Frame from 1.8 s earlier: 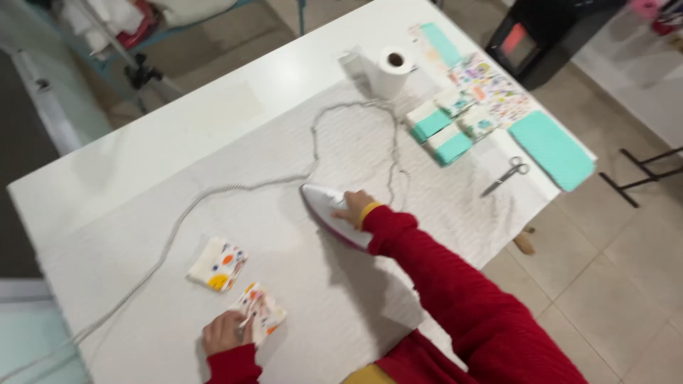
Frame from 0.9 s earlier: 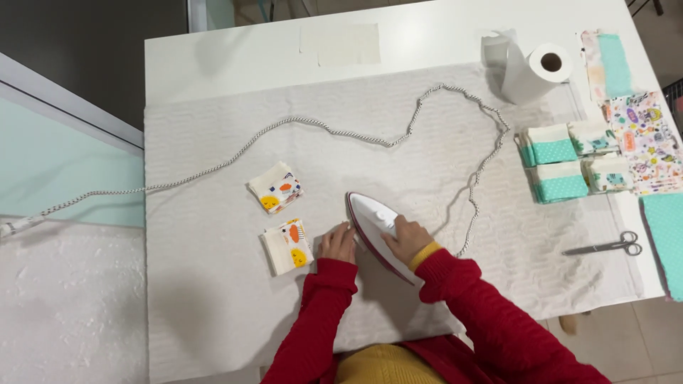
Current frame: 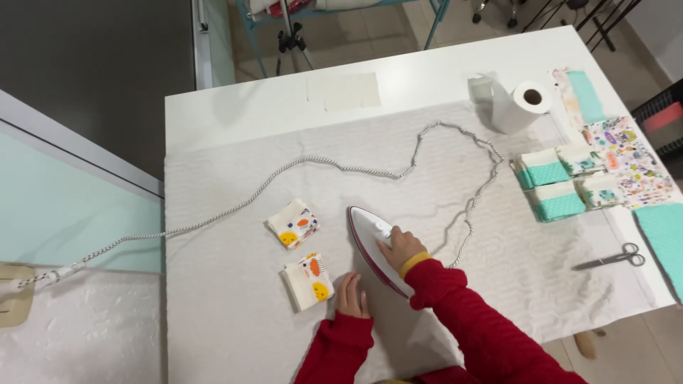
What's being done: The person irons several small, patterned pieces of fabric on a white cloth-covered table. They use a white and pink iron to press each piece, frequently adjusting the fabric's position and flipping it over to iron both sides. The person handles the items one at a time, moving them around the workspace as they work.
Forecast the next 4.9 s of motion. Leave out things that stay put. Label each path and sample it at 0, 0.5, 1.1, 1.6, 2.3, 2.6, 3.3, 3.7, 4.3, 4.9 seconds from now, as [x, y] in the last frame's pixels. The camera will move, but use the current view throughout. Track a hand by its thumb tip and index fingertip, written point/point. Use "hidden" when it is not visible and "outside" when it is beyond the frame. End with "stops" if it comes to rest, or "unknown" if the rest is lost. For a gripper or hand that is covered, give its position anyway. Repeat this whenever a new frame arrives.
white and pink iron: [379, 246] [384, 252] [393, 249] [396, 248] [387, 246] [387, 248] [409, 252] [382, 269] [376, 264] [393, 255]
left hand: [362, 292]/[358, 275] [367, 291]/[360, 276] [368, 283]/[363, 258] [379, 283]/[365, 255] [380, 278]/[364, 252] [379, 280]/[363, 253] [380, 280]/[364, 252] [357, 298]/[341, 274] [358, 300]/[344, 274] [366, 276]/[353, 255]
right hand: [381, 244]/[398, 241] [383, 251]/[404, 244] [395, 249]/[410, 243] [395, 244]/[413, 245] [388, 243]/[406, 240] [388, 245]/[406, 243] [413, 248]/[430, 247] [386, 262]/[401, 254] [379, 264]/[396, 256] [393, 249]/[411, 250]

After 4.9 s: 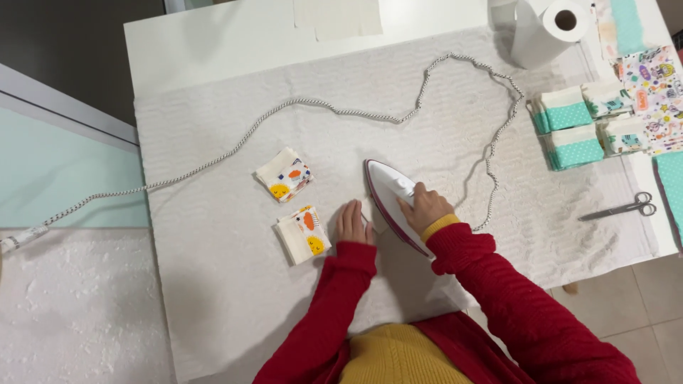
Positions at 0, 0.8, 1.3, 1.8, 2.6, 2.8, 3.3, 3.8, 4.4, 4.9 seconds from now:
white and pink iron: [398, 204] [448, 206] [383, 210] [379, 209] [378, 199] [375, 195] [386, 202] [400, 203] [422, 202] [425, 203]
cream fabric piece with pastel shapes and a star: [371, 215] [369, 193] [358, 214] hidden hidden hidden hidden [359, 204] [321, 189] [287, 179]
left hand: [367, 224]/[355, 202] [373, 208]/[373, 202] [369, 257]/[364, 240] [366, 257]/[362, 241] [366, 255]/[366, 235] [370, 250]/[363, 222] [369, 238]/[358, 214] [364, 212]/[344, 201] [314, 181]/[306, 171] [278, 175]/[271, 151]
right hand: [399, 198]/[418, 200] [450, 201]/[470, 204] [384, 206]/[403, 203] [378, 206]/[398, 201] [378, 201]/[397, 194] [379, 201]/[396, 195] [385, 199]/[409, 195] [402, 199]/[423, 200] [422, 197]/[443, 197] [425, 198]/[445, 197]

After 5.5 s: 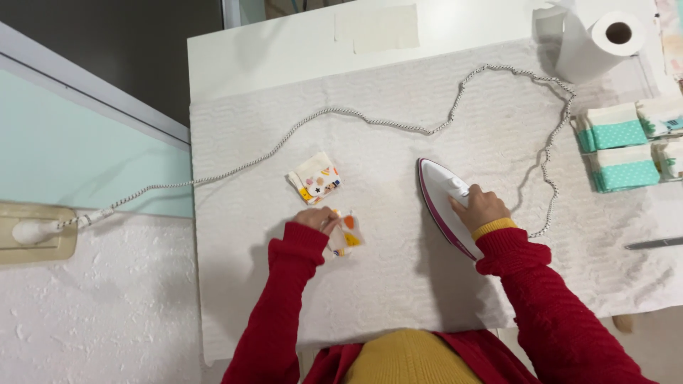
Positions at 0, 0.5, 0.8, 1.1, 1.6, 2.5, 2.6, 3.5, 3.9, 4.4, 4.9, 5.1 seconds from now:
white and pink iron: [449, 205] [438, 202] [409, 208] [406, 203] [403, 197] [409, 198] [407, 198] [425, 199] [478, 205] [434, 214] [417, 203] [413, 197]
cream fabric piece with sun and orange oval: [344, 233] [397, 204] hidden hidden hidden hidden hidden [403, 211] [409, 209] [391, 212] stops
left hand: [338, 220]/[333, 217] [384, 198]/[380, 181] [391, 249]/[388, 233] [390, 249]/[387, 234] [390, 239]/[391, 231] [395, 236]/[384, 211] [398, 234]/[383, 207] [397, 212]/[381, 195] [399, 208]/[390, 202] [409, 250]/[403, 232] [402, 252]/[399, 234] [400, 251]/[398, 235]
right hand: [450, 200]/[472, 201] [440, 200]/[461, 197] [408, 205]/[431, 202] [411, 209]/[429, 198] [405, 204]/[425, 196] [412, 202]/[430, 192] [409, 196]/[430, 188] [427, 195]/[451, 195] [479, 199]/[503, 198] [437, 211]/[461, 208] [419, 201]/[441, 197] [414, 194]/[437, 193]

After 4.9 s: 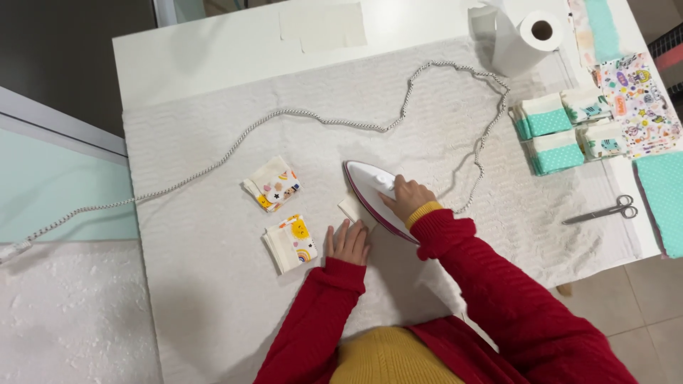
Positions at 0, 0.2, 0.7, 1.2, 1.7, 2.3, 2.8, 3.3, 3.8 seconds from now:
white and pink iron: [379, 197] [375, 191] [373, 199] [363, 199] [369, 195] [415, 190] [416, 193] stops
cream fabric piece with sun and orange oval: [353, 209] [353, 209] [353, 209] [353, 209] [353, 209] [368, 205] [365, 206] [289, 186] [280, 188]
left hand: [368, 247]/[363, 229] [366, 246]/[363, 230] [363, 242]/[360, 234] [360, 242]/[357, 235] [355, 229]/[346, 214] [356, 207]/[340, 201] [358, 208]/[343, 202] [271, 199]/[288, 177] [296, 248]/[289, 235]
right hand: [380, 194]/[402, 189] [375, 188]/[397, 186] [375, 195]/[396, 191] [362, 194]/[384, 191] [370, 190]/[391, 186] [414, 183]/[437, 183] [417, 186]/[437, 187] stops

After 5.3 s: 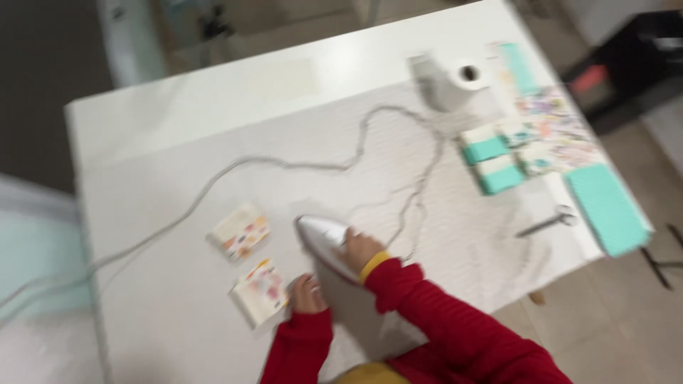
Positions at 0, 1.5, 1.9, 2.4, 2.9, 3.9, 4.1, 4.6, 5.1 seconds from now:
white and pink iron: [331, 246] [342, 242] [341, 235] [341, 242] [343, 234] [377, 234] [373, 234] [334, 236] [336, 236]
cream fabric piece with sun and rainbow: hidden hidden hidden hidden hidden [305, 257] [323, 253] stops
left hand: [315, 290]/[315, 282] [341, 275]/[316, 249] [340, 275]/[317, 249] [333, 274]/[312, 252] [330, 276]/[319, 250] [304, 262]/[305, 252] [336, 278]/[335, 264] [332, 289]/[326, 269] [333, 288]/[328, 268]
right hand: [336, 249]/[353, 235] [345, 240]/[365, 234] [343, 235]/[363, 230] [341, 240]/[362, 233] [344, 239]/[363, 232] [377, 234]/[395, 223] [372, 230]/[394, 226] [342, 243]/[359, 229] [342, 241]/[359, 231]

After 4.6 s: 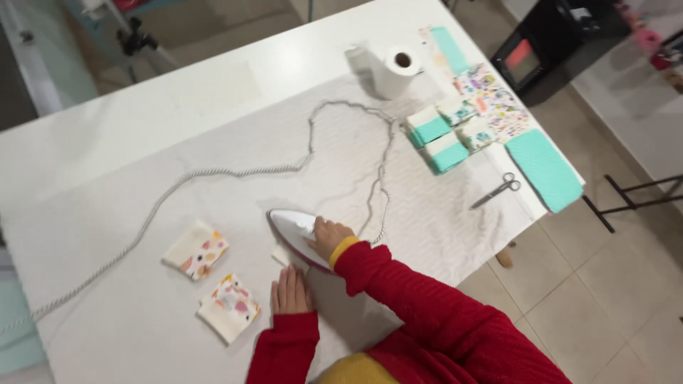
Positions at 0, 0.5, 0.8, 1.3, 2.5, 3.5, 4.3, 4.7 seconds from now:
white and pink iron: [302, 238] [304, 237] [323, 237] [299, 252] [322, 245] [335, 231] [319, 246] [329, 239]
cream fabric piece with sun and rainbow: [286, 256] [286, 256] [286, 256] hidden [298, 263] [291, 263] [294, 268] [295, 269]
left hand: [307, 291]/[299, 272] [308, 290]/[300, 271] [309, 298]/[297, 277] [304, 307]/[292, 289] [295, 272]/[265, 250] [294, 278]/[293, 269] [288, 270]/[270, 262] [300, 272]/[275, 263]
right hand: [310, 244]/[326, 227] [311, 241]/[326, 229] [321, 233]/[341, 222] [299, 251]/[318, 237] [322, 242]/[340, 232] [335, 226]/[353, 221] [318, 242]/[336, 235] [328, 234]/[345, 229]

